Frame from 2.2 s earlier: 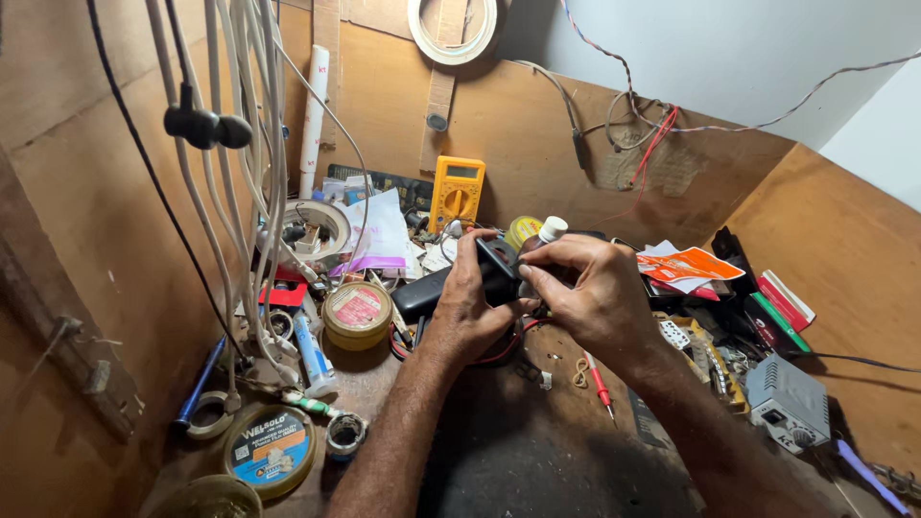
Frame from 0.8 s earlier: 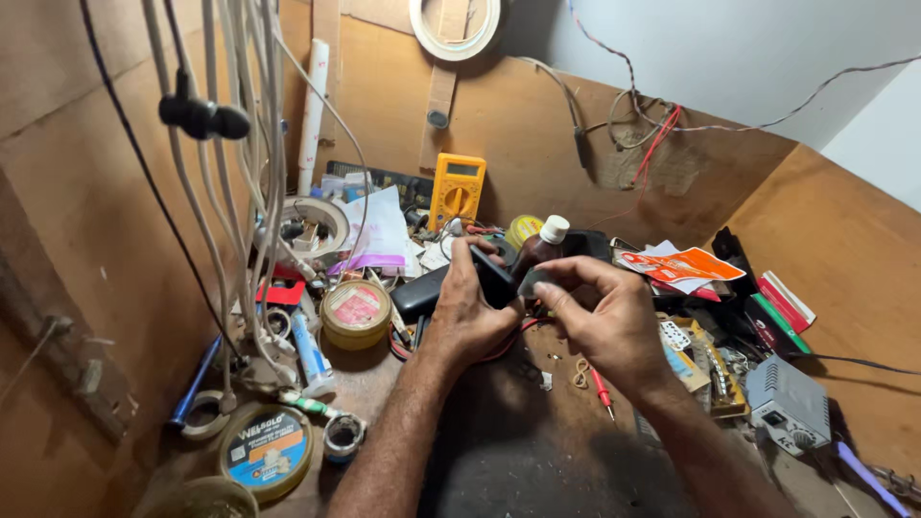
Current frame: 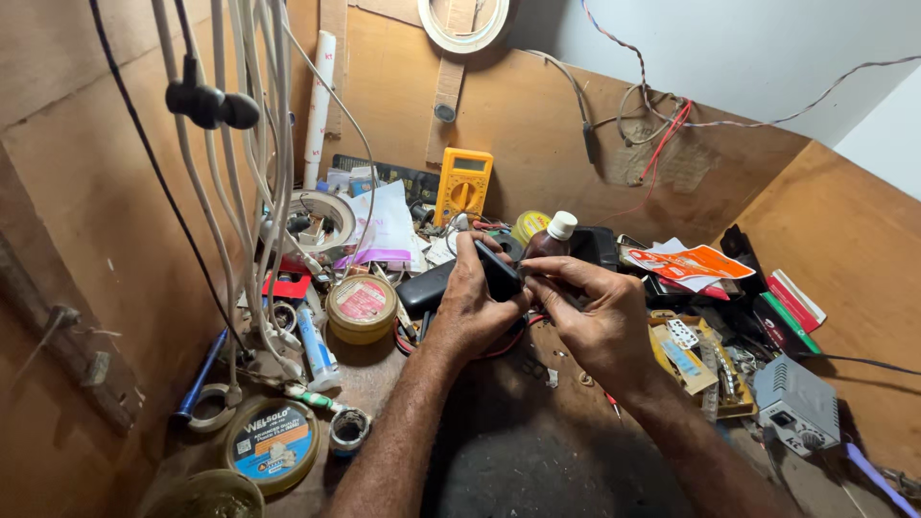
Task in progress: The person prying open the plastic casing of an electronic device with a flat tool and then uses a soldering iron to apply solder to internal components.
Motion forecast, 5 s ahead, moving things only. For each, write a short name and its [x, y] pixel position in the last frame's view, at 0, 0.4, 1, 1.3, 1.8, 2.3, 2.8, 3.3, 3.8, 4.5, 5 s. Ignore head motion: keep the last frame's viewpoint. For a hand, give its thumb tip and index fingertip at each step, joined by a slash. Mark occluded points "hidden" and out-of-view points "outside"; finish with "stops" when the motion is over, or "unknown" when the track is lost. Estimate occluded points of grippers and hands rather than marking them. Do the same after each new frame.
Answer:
flat metal pry tool: [554, 288] [561, 294] [534, 277] [593, 297] [585, 303] [573, 317] [559, 334] [553, 313] [547, 303] stops
left hand: [528, 295]/[493, 246] [532, 296]/[491, 246] [533, 295]/[488, 249] [506, 242]/[461, 227] [475, 223]/[473, 228] [488, 245]/[473, 222] [495, 242]/[481, 231] [454, 219]/[487, 240] [456, 214]/[489, 234] [461, 218]/[492, 239] [467, 224]/[489, 244]
right hand: [533, 285]/[529, 265] [534, 285]/[528, 261] [542, 267]/[531, 254] [546, 289]/[556, 276] [551, 287]/[557, 308] [552, 302]/[539, 327] [537, 319]/[534, 287] [526, 294]/[525, 269] [521, 287]/[520, 265] [521, 287]/[521, 258] [521, 285]/[523, 276]

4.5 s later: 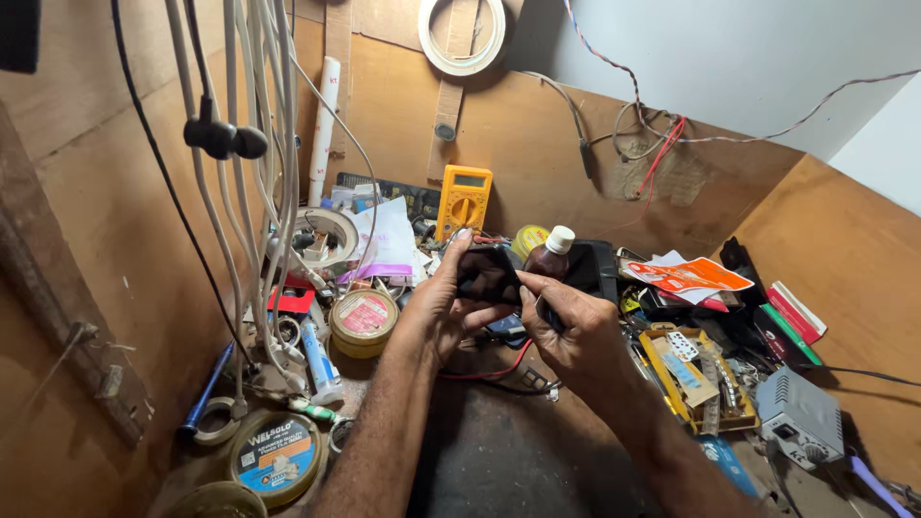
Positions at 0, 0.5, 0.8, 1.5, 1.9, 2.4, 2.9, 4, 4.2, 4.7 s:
black smartphone: [488, 275] [491, 281] [495, 285] [499, 297] [497, 307] [495, 309] [494, 307] [487, 307] [492, 304] [485, 312]
flat metal pry tool: [545, 311] [548, 312] [549, 307] [567, 349] [561, 363] [555, 358] [547, 339] [542, 334] [552, 329] [536, 338]
left hand: [463, 233]/[494, 253] [469, 238]/[491, 257] [480, 243]/[500, 270] [508, 272]/[469, 265] [510, 285]/[470, 259] [509, 289]/[471, 257] [506, 288]/[468, 256] [485, 263]/[464, 258] [483, 263]/[463, 260] [487, 266]/[482, 267]
right hand: [522, 300]/[522, 272] [522, 298]/[524, 289] [524, 289]/[523, 265] [543, 334]/[539, 318] [536, 352]/[533, 334] [531, 353]/[529, 348] [522, 336]/[532, 346] [518, 335]/[517, 324] [540, 330]/[530, 335] [539, 343]/[528, 329]

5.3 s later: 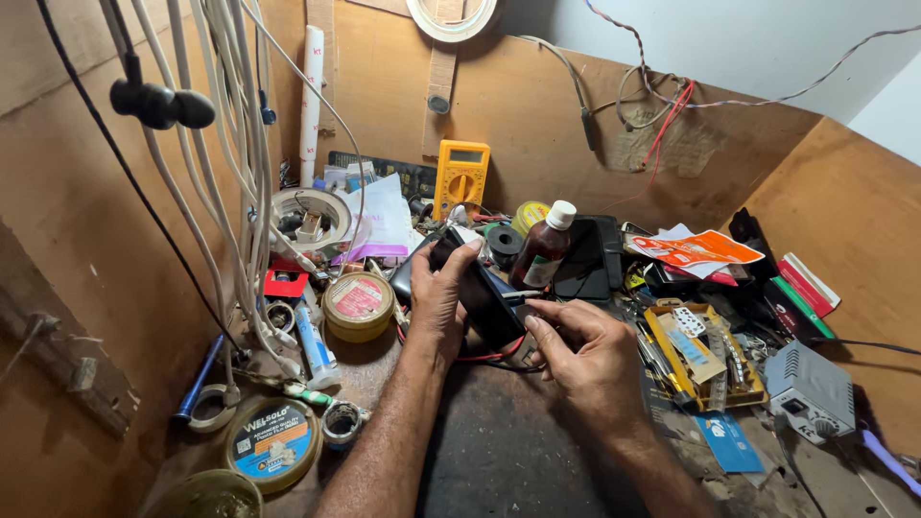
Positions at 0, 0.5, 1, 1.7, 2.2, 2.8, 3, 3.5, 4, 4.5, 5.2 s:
black smartphone: [479, 292] [478, 293] [477, 292] [476, 288] [474, 289] [478, 291] [486, 282] [479, 281] [478, 283] [477, 264] [450, 261]
flat metal pry tool: [541, 319] [530, 316] [530, 320] [536, 316] [497, 279] [522, 290] [564, 316] [541, 327] [539, 329] [520, 317] [502, 302]
left hand: [473, 244]/[451, 236] [472, 245]/[450, 237] [474, 245]/[442, 237] [470, 246]/[439, 236] [444, 235]/[444, 238] [445, 238]/[445, 240] [440, 244]/[440, 240] [412, 245]/[465, 232] [414, 235]/[457, 235] [475, 227]/[474, 220] [451, 230]/[456, 213]
right hand: [529, 323]/[525, 307] [521, 319]/[518, 302] [515, 314]/[515, 294] [522, 321]/[522, 303] [486, 277]/[487, 263] [509, 291]/[511, 278] [566, 295]/[559, 295] [546, 317]/[549, 309] [519, 330]/[525, 308] [493, 308]/[510, 308] [503, 304]/[499, 290]

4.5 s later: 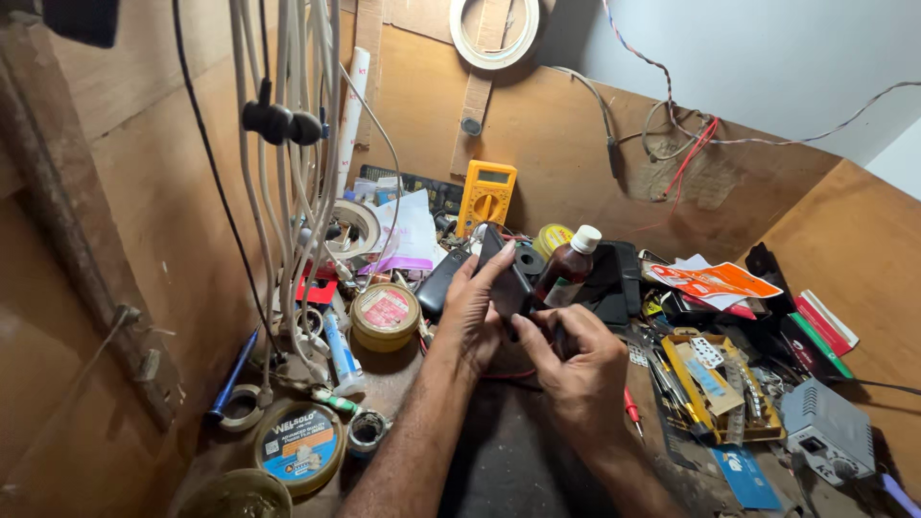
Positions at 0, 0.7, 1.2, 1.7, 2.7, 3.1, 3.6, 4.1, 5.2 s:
black smartphone: [504, 281] [479, 276] [482, 279] [484, 280] [481, 286] [483, 286] [492, 277] [489, 285] [493, 288]
flat metal pry tool: [547, 335] [530, 319] [526, 325] [527, 327] [516, 359] [510, 335] [560, 346] [522, 283] [513, 296]
left hand: [506, 245]/[503, 238] [483, 246]/[487, 230] [482, 243]/[489, 224] [484, 239]/[487, 221] [480, 243]/[484, 231] [483, 243]/[490, 239] [493, 246]/[495, 242] [479, 242]/[501, 256] [477, 246]/[494, 260]
right hand: [522, 324]/[538, 326] [531, 321]/[526, 307] [521, 328]/[519, 309] [518, 328]/[519, 313] [504, 331]/[497, 327] [506, 335]/[503, 330] [548, 309]/[538, 297] [521, 288]/[520, 267] [509, 292]/[512, 274]

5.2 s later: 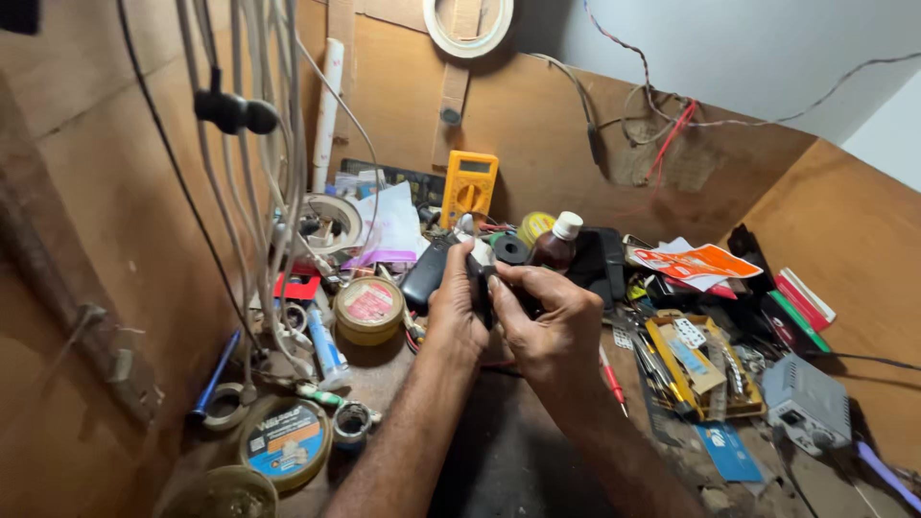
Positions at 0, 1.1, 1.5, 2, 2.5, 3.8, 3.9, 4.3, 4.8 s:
black smartphone: [481, 281] [491, 290] [490, 290] [493, 282] [479, 269] [501, 288] [501, 288] [496, 299] [499, 301]
flat metal pry tool: [498, 288] [516, 324] [509, 336] [517, 376] [548, 363] [558, 326] [558, 326] [558, 346] [556, 350]
left hand: [463, 238]/[480, 252] [476, 241]/[486, 253] [477, 248]/[485, 248] [489, 254]/[488, 251] [441, 238]/[484, 229] [500, 253]/[501, 264] [502, 255]/[500, 266] [507, 268]/[497, 259] [514, 280]/[475, 245]
right hand: [494, 284]/[496, 265] [514, 329]/[514, 311] [509, 339]/[506, 323] [510, 334]/[505, 330] [550, 327]/[542, 319] [535, 309]/[536, 284] [535, 315]/[535, 289] [532, 330]/[529, 317] [530, 341]/[526, 333]

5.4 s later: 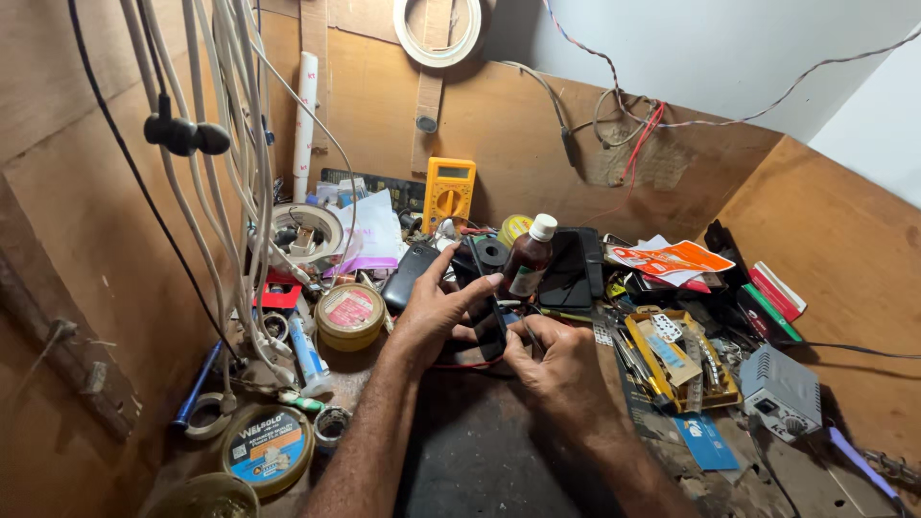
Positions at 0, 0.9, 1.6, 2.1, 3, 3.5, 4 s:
flat metal pry tool: [528, 341] [527, 334] [519, 318] [549, 313] [516, 325] stops
left hand: [496, 282]/[457, 245] [494, 280]/[460, 244] [495, 283]/[475, 251] [479, 268]/[476, 271] [484, 273]/[482, 267] [486, 272]/[484, 265] [487, 275]/[474, 266]
right hand: [506, 339]/[510, 337] [505, 328]/[507, 326] [499, 314]/[504, 312] [552, 312]/[520, 323] [513, 330]/[512, 313] stops

